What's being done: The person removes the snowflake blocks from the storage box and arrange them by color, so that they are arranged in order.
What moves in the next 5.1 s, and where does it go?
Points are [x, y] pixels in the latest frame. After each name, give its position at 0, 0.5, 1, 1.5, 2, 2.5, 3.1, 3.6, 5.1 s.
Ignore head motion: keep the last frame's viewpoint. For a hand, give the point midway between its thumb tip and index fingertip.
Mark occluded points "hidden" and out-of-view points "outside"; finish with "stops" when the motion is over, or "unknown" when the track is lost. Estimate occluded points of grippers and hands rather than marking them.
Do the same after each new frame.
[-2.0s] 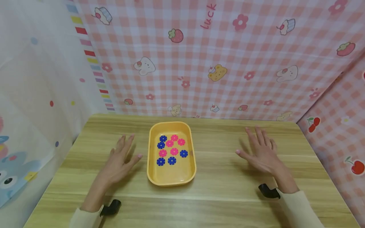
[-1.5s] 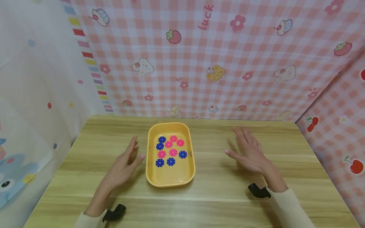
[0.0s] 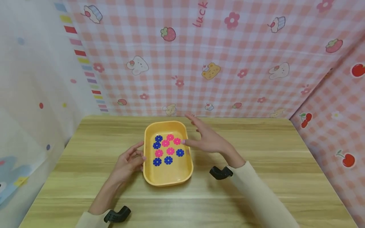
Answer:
blue snowflake block: [157, 146] [157, 146] [157, 146] [157, 146] [157, 146] [157, 145] [158, 144] [156, 141] [187, 132]
right hand: [181, 126] [168, 128] [158, 132] [155, 139] [157, 144] [158, 144] [158, 142] [158, 141] [188, 131]

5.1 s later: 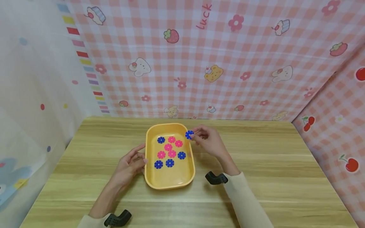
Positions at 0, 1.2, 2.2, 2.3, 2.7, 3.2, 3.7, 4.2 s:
blue snowflake block: [189, 135] [216, 139] stops
right hand: [190, 133] [215, 137] [217, 134] [216, 133] [211, 129] [201, 130] [190, 130] [174, 130]

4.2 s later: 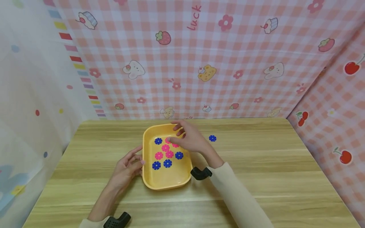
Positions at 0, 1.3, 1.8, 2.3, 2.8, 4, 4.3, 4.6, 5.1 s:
blue snowflake block: [159, 141] [159, 141] [157, 142] [157, 144] [158, 144] [170, 139] [178, 138] [186, 137] [202, 135]
right hand: [169, 131] [157, 138] [157, 141] [158, 142] [158, 141] [172, 137] [179, 136] [187, 135] [202, 134]

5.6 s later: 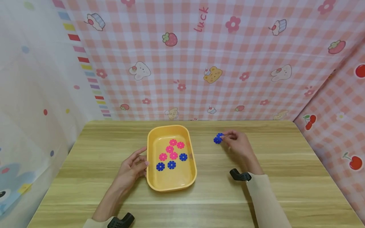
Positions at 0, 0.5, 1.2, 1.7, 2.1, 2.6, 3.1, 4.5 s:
blue snowflake block: [220, 137] [227, 140] stops
right hand: [220, 135] [226, 138] [226, 137] [224, 134] [217, 134] [207, 135] [196, 136] [160, 153]

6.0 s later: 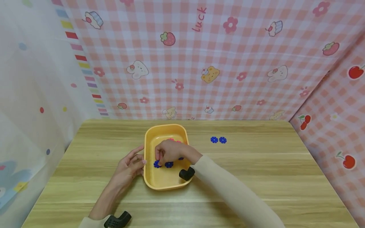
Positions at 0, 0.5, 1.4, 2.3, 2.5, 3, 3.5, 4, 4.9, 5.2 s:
blue snowflake block: [157, 164] [161, 160] [172, 155] [192, 148] [197, 147] [210, 141] [224, 137] [228, 139] [232, 140] [232, 141]
right hand: [159, 160] [164, 156] [175, 152] [194, 146] [199, 145] [212, 140] [224, 136] [229, 138] [233, 139] [233, 137]

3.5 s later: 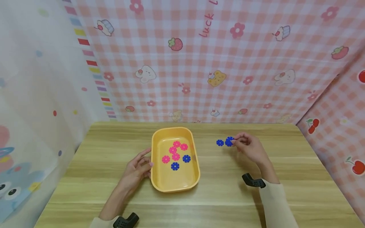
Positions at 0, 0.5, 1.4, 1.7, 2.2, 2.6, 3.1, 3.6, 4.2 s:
blue snowflake block: [230, 140] [235, 142] [238, 143] stops
right hand: [230, 139] [235, 141] [238, 141] [239, 140] [235, 137] [229, 135] [213, 138] [202, 142] [185, 146]

